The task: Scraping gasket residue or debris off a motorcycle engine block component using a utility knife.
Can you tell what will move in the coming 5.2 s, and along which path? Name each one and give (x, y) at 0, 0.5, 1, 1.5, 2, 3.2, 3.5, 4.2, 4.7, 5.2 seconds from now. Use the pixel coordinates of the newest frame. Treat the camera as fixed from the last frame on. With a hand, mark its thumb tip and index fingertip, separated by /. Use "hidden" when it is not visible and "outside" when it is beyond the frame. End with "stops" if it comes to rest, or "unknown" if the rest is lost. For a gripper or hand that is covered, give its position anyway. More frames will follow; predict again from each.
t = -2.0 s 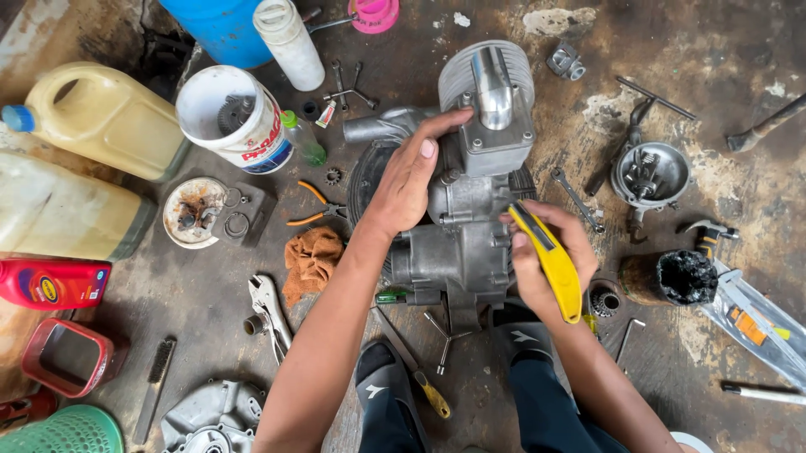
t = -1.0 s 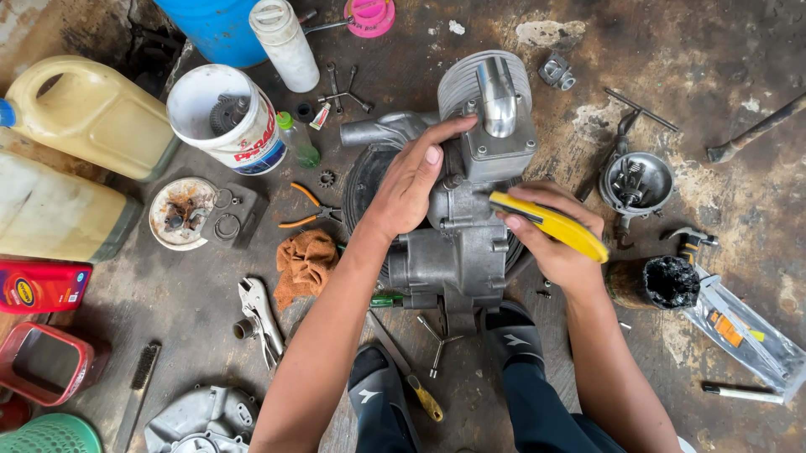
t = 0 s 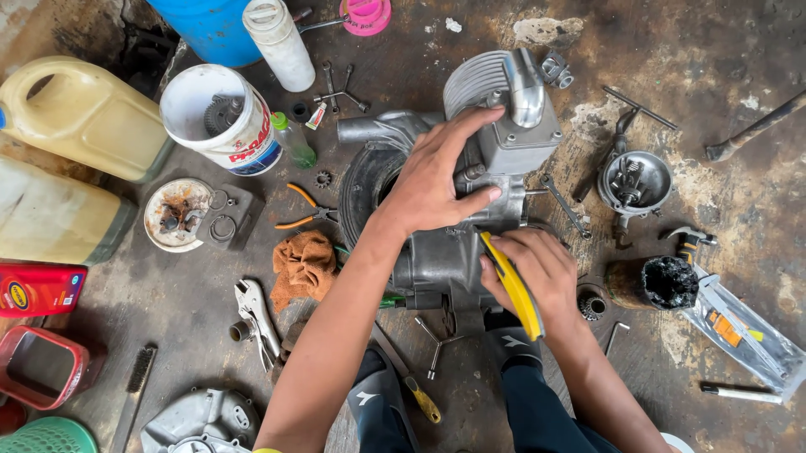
yellow utility knife: (513, 284) (513, 292) (555, 220) (550, 221) (548, 216) (509, 209) (522, 203) (533, 200) (509, 210) (508, 245)
grey metal motorcycle engine block: (480, 195) (480, 196) (476, 200) (469, 200) (471, 198) (441, 207) (448, 204) (458, 194) (441, 200) (449, 214)
left hand: (497, 196)/(499, 112) (496, 195)/(499, 112) (470, 249)/(451, 162) (457, 232)/(438, 168) (419, 197)/(450, 169) (326, 157)/(360, 149) (384, 227)/(379, 214) (390, 228)/(388, 217) (372, 211)/(370, 210) (416, 113)/(413, 136)
right hand: (482, 256)/(491, 238) (478, 263)/(484, 244) (551, 191)/(551, 178) (542, 191)/(552, 182) (541, 184)/(548, 176) (496, 194)/(497, 180) (505, 188)/(511, 180) (514, 177)/(528, 179) (498, 187)/(514, 184) (504, 215)/(521, 223)

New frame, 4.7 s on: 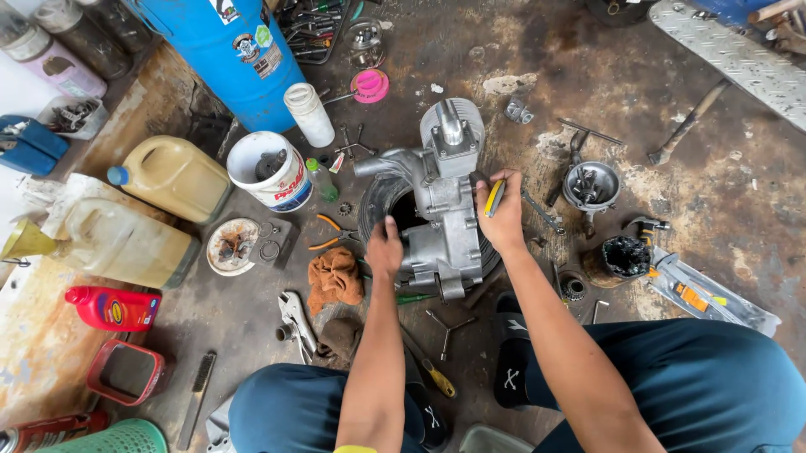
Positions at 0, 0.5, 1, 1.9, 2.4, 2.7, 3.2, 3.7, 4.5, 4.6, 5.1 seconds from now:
yellow utility knife: (495, 198) (494, 220) (483, 219) (501, 139) (489, 147) (501, 172) (505, 179) (487, 149) (479, 198) (482, 199) (505, 187)
grey metal motorcycle engine block: (443, 201) (449, 209) (454, 205) (443, 182) (440, 198) (438, 193) (436, 194) (436, 192) (432, 182) (431, 180) (436, 170)
left hand: (389, 219)/(388, 223) (418, 137)/(419, 160) (438, 130)/(432, 138) (381, 175)/(356, 204) (348, 191)/(351, 202) (348, 181)/(353, 194) (340, 183)/(356, 195) (337, 200)/(357, 219) (339, 199)/(306, 198) (395, 179)/(345, 147) (430, 166)/(386, 136)
right hand: (484, 181)/(495, 177) (489, 198)/(502, 201) (494, 192)/(502, 197) (480, 128)/(487, 127) (471, 136)/(480, 132) (495, 155)/(503, 154) (503, 156)/(510, 157) (477, 136)/(485, 131) (484, 167)/(493, 163) (489, 170)/(496, 164) (480, 162)/(483, 157)

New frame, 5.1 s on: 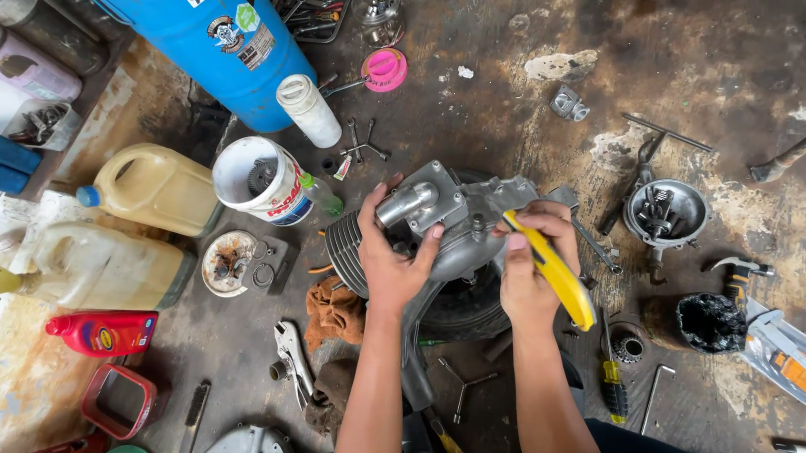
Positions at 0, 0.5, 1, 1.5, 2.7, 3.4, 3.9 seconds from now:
yellow utility knife: (552, 268) (542, 265) (531, 274) (529, 276) (526, 279) (520, 282) (518, 282)
grey metal motorcycle engine block: (451, 237) (440, 226) stops
right hand: (515, 231)/(519, 217) (487, 232)/(509, 225) (481, 228)/(496, 227) (478, 227)/(494, 226) (475, 230)/(488, 230) (467, 232)/(480, 230) (465, 235)/(480, 231)

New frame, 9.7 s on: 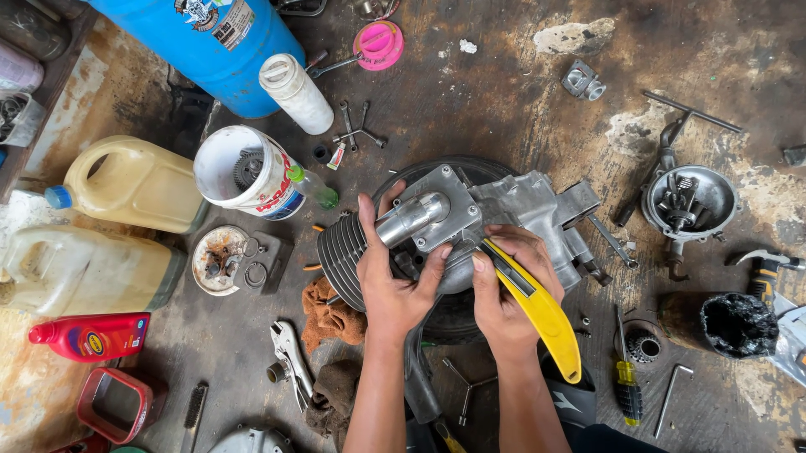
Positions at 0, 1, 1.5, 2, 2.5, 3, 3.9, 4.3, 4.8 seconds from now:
yellow utility knife: (536, 306) (537, 308) (561, 304) (545, 295) (545, 296) (541, 302) stops
right hand: (475, 251)/(490, 244) (470, 256)/(485, 247) (494, 254)/(504, 244) (482, 250)/(500, 243) (481, 246)/(498, 239) (474, 248)/(489, 243) stops

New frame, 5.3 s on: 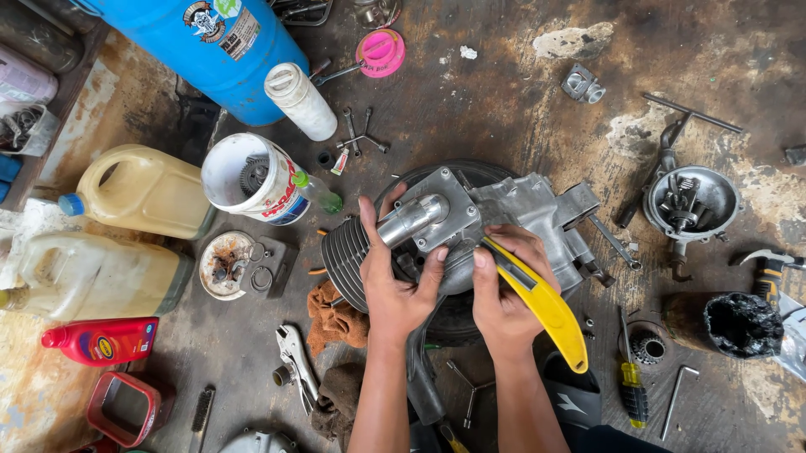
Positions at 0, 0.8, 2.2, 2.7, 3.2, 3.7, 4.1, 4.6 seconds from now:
yellow utility knife: (540, 301) (541, 300) (568, 269) (572, 279) (563, 285) (545, 298) (538, 302) (537, 301)
grey metal motorcycle engine block: (448, 237) (448, 236) (462, 240) (469, 242) (466, 243) (462, 243) (457, 241) (456, 241)
left hand: (447, 249)/(359, 196) (445, 249)/(359, 198) (463, 226)/(465, 227) (374, 267)/(397, 262) (455, 322)/(440, 288) (457, 260)/(386, 213) (452, 256)/(388, 215) (448, 255)/(389, 218)
right hand: (474, 248)/(489, 241) (470, 248)/(486, 243) (520, 239)/(517, 228) (521, 244)/(517, 231) (508, 251)/(510, 244) (477, 250)/(492, 243) (473, 251)/(486, 244) (468, 251)/(481, 245)

